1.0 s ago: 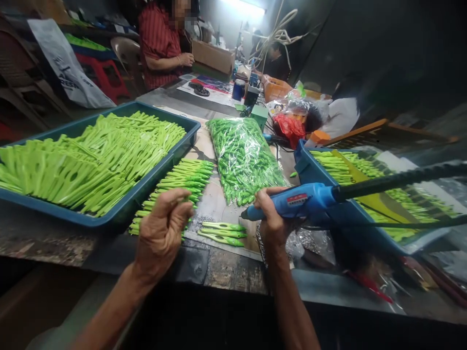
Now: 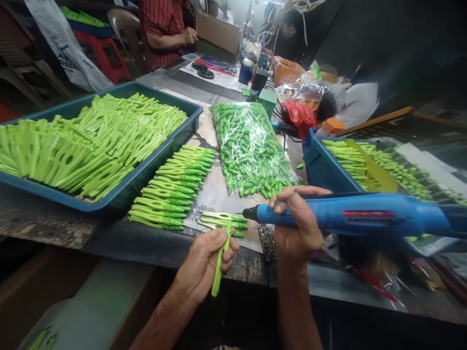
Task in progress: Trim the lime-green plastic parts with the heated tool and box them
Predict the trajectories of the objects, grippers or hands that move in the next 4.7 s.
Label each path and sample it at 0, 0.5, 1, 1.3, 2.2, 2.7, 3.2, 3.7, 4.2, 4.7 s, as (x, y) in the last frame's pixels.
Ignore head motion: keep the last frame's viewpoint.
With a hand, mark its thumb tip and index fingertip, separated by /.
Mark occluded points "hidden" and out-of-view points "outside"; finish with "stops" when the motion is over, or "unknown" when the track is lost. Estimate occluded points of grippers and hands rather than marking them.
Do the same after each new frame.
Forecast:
blue corded handheld tool: (354, 214) (390, 257) (390, 259) (393, 265) (427, 303) (428, 316) (418, 324) (396, 313) (377, 299) (362, 292)
lime-green plastic part: (222, 255) (227, 261) (226, 261) (227, 263) (217, 275) (217, 280) (221, 272) (217, 274) (217, 273) (213, 275)
left hand: (232, 234)/(235, 236) (230, 234)/(236, 236) (230, 237)/(232, 243) (231, 238)/(232, 241) (216, 256)/(223, 261) (219, 263)/(224, 270) (227, 275)/(224, 271) (223, 277)/(224, 267) (223, 277)/(223, 264) (223, 273)/(220, 265)
right hand: (290, 195)/(297, 193) (314, 223)/(326, 221) (316, 229)/(328, 224) (315, 232)/(327, 227) (346, 261)/(354, 253) (346, 268)/(357, 257) (341, 272)/(354, 266) (330, 265)/(339, 259) (319, 257)/(324, 251) (309, 257)/(316, 251)

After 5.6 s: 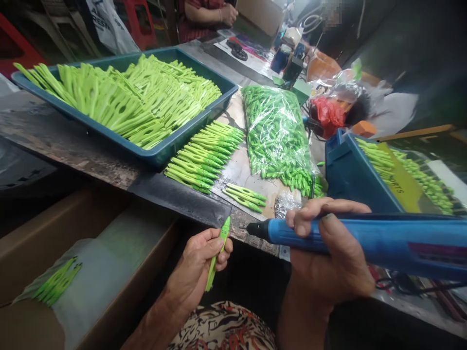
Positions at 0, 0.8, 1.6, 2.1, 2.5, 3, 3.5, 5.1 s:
blue corded handheld tool: (383, 241) (348, 220) (318, 195) (312, 195) (309, 194) (305, 193) (299, 189) hidden
lime-green plastic part: (218, 251) (206, 244) (210, 235) (211, 233) stops
left hand: (228, 240)/(229, 243) (220, 231)/(213, 237) stops
right hand: (323, 215)/(335, 210) (275, 203)/(284, 196) (245, 189)/(255, 188) (240, 187)/(246, 195) unknown

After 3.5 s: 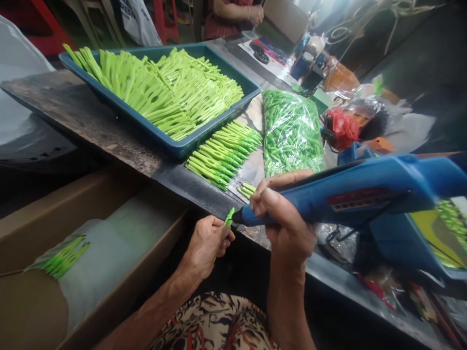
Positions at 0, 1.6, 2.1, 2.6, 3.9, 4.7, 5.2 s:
blue corded handheld tool: (347, 193) hidden outside outside outside (438, 280) (428, 275)
lime-green plastic part: (228, 224) (227, 224) (242, 223) (250, 222) hidden hidden hidden
small bunch of lime-green plastic parts: (247, 192) (247, 192) (247, 192) (247, 192) (247, 192) (255, 200) (254, 173)
left hand: (239, 224)/(227, 229) (237, 225)/(226, 230) (241, 226)/(244, 221) (248, 225)/(251, 220) (260, 205)/(270, 195) (265, 202)/(266, 204) (274, 178)/(270, 172)

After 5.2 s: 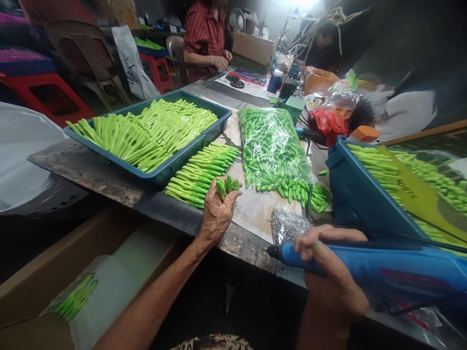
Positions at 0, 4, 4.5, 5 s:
blue corded handheld tool: (383, 271) hidden hidden (359, 290)

